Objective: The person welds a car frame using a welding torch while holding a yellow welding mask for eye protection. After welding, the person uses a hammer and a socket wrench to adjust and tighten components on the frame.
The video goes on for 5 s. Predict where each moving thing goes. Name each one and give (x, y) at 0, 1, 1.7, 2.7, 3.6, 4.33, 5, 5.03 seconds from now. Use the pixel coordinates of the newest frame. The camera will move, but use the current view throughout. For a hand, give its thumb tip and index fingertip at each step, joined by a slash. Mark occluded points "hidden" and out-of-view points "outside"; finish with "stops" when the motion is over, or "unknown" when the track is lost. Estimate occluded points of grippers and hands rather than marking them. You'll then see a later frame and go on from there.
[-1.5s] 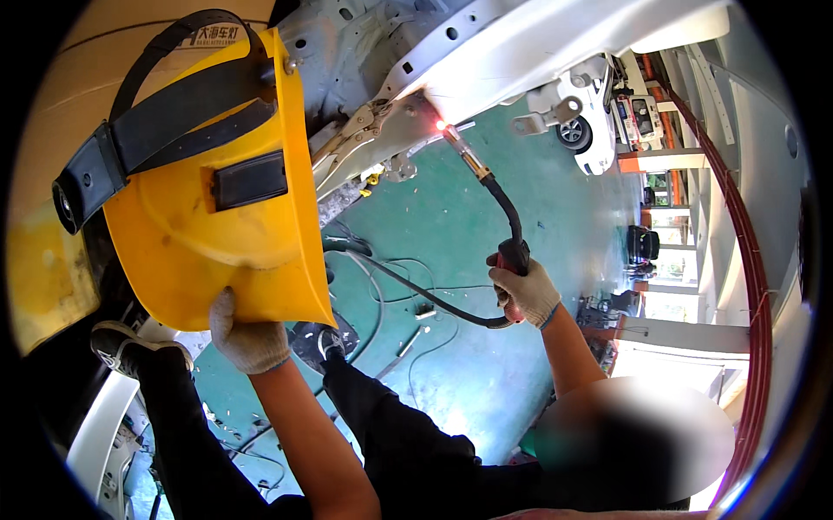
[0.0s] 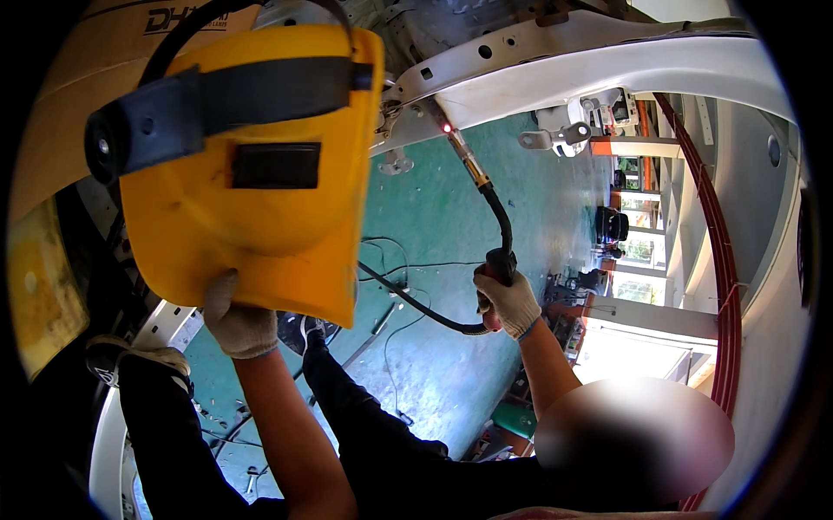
yellow welding mask: (247, 175) (310, 184) (239, 189) (254, 186) (446, 213) (220, 188) (425, 206) (418, 204)
welding torch with red and black handle: (502, 221) (506, 227) (511, 222) (518, 220) hidden (522, 220) stops
left hand: (229, 278)/(223, 238) (270, 289)/(262, 239) (236, 295)/(224, 254) (242, 293)/(229, 248) (356, 290)/(340, 231) (235, 293)/(225, 253) (343, 284)/(328, 233) (337, 284)/(323, 234)
right hand: (477, 279)/(479, 284) (481, 274)/(479, 271) (486, 275)/(486, 271) (496, 274)/(501, 276) stops

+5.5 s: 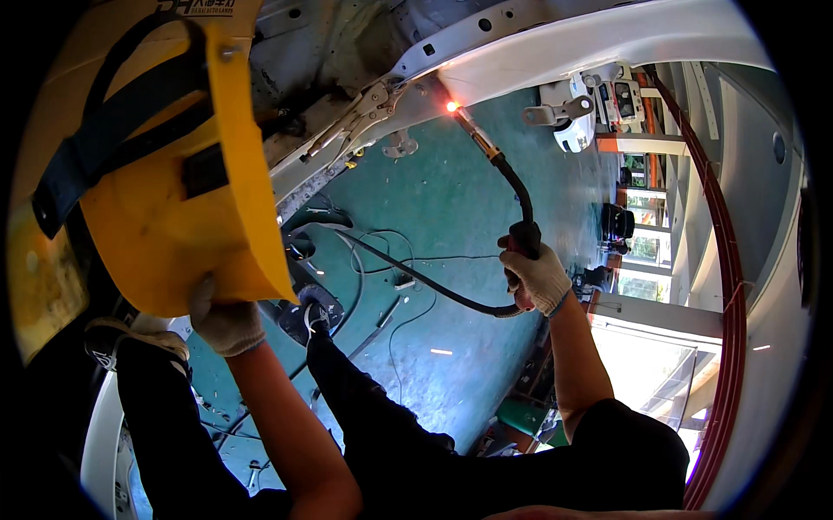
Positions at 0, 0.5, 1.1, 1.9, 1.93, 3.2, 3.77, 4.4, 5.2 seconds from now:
yellow welding mask: (176, 175) (207, 173) (223, 169) (421, 179) (407, 174) (190, 215) (195, 211) (198, 203) (304, 165)
welding torch with red and black handle: (525, 201) (521, 200) (522, 200) hidden hidden (492, 214) (512, 200) (522, 200) (522, 201)
left hand: (207, 280)/(203, 246) (226, 278)/(218, 242) (234, 279)/(223, 239) (334, 267)/(319, 212) (327, 267)/(313, 214) (215, 296)/(211, 276) (217, 293)/(210, 272) (222, 288)/(214, 263) (271, 289)/(264, 253)
right hand: (504, 255)/(503, 249) (497, 256)/(498, 257) (499, 258)/(499, 259) (497, 254)/(494, 248) (496, 255)/(494, 249) (458, 261)/(456, 253) (488, 247)/(487, 240) (501, 248)/(500, 245) (504, 248)/(506, 248)

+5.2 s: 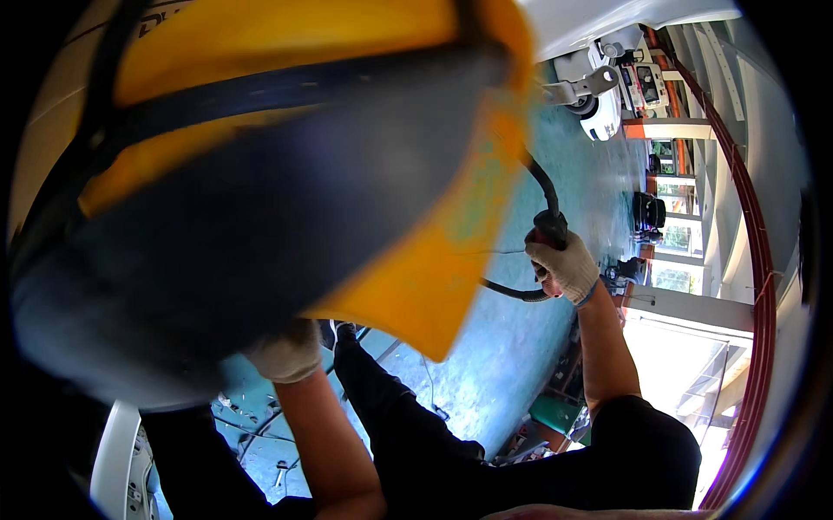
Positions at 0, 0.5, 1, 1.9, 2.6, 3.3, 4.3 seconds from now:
yellow welding mask: (299, 169) (418, 174) (166, 201) (171, 258) (172, 255) (170, 243) (100, 92)
welding torch with red and black handle: (549, 195) (516, 236) (488, 266) (449, 226) (453, 190) (379, 209) (341, 302)
left hand: (269, 302)/(262, 264) (345, 280)/(325, 232) (218, 300)/(213, 268) (201, 318)/(202, 303) (201, 317)/(200, 303) (197, 297)/(200, 277) unknown
right hand: (531, 248)/(533, 247) (528, 246)/(532, 247) (477, 314)/(478, 305) (423, 276)/(422, 264) (419, 237)/(419, 231) (375, 258)/(382, 250) (364, 355)/(358, 331)

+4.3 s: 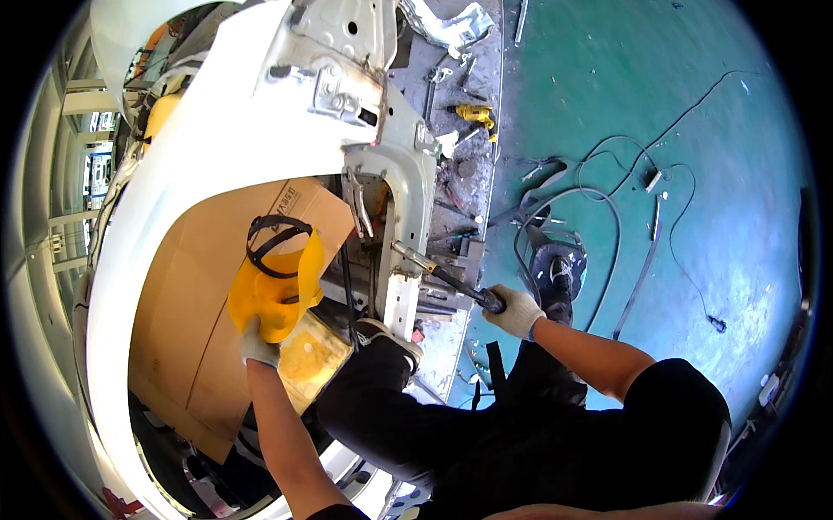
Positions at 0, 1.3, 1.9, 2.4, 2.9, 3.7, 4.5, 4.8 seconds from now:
yellow welding mask: (276, 279) (332, 209) stops
welding torch with red and black handle: (458, 283) (367, 281) (280, 303) (280, 310) (283, 310) (302, 273) stops
metal hammer: (374, 279) (374, 279) hidden hidden hidden (384, 206) (370, 194) (361, 194)
left hand: (254, 311)/(259, 302) (304, 237)/(310, 235) (253, 273)/(268, 292) (273, 292)/(277, 300) (277, 291)/(280, 299) (291, 237)/(300, 246) (299, 239)/(310, 245) (299, 239)/(310, 245)
right hand: (487, 314)/(489, 296) (378, 301)/(392, 293) (333, 281)/(349, 278) (366, 295)/(371, 297) (353, 277)/(363, 284) (368, 251)/(383, 236) (349, 221)/(351, 221) (344, 215)/(343, 221)

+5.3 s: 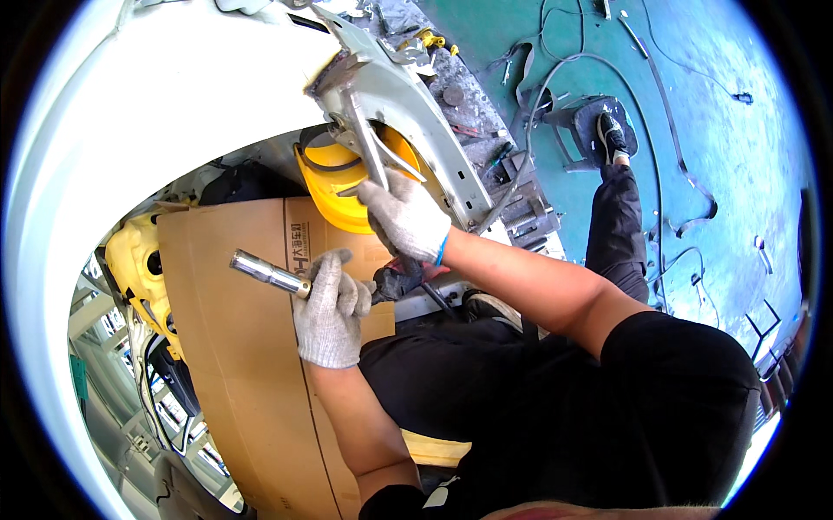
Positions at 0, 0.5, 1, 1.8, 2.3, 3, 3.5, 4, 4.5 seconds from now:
metal hammer: (367, 146) (381, 136) (380, 132) (376, 141) (377, 139) (378, 134) (381, 141) stops
right hand: (367, 181)/(368, 197) (368, 177)/(369, 191) (367, 181)/(370, 194) (370, 181)/(377, 196) (371, 183)/(378, 194) (370, 180)/(380, 193) (377, 186)/(386, 197) (380, 188)/(388, 192) (380, 191)/(390, 199)

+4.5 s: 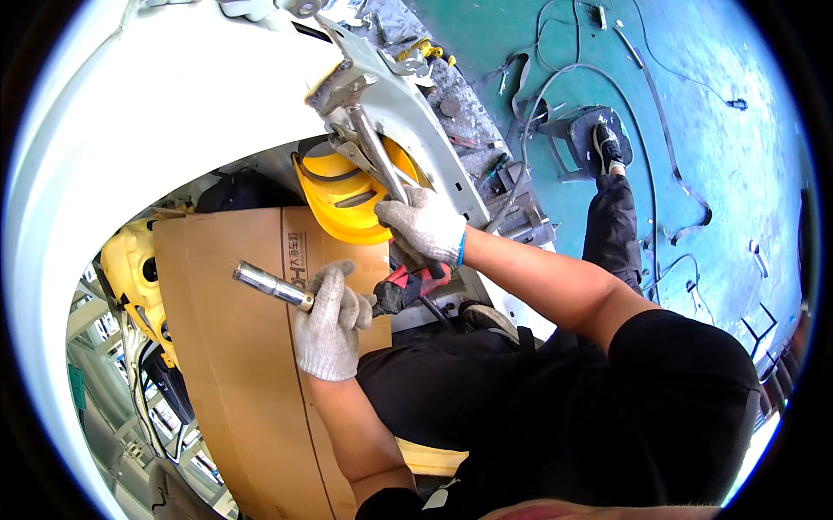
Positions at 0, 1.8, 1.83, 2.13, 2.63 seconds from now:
metal hammer: (376, 153) (375, 151) (374, 152) (382, 153) (425, 243)
right hand: (380, 202)/(389, 209) (376, 204)/(386, 212) (377, 206)/(388, 213) (385, 214)/(395, 225) (451, 276)/(455, 273)

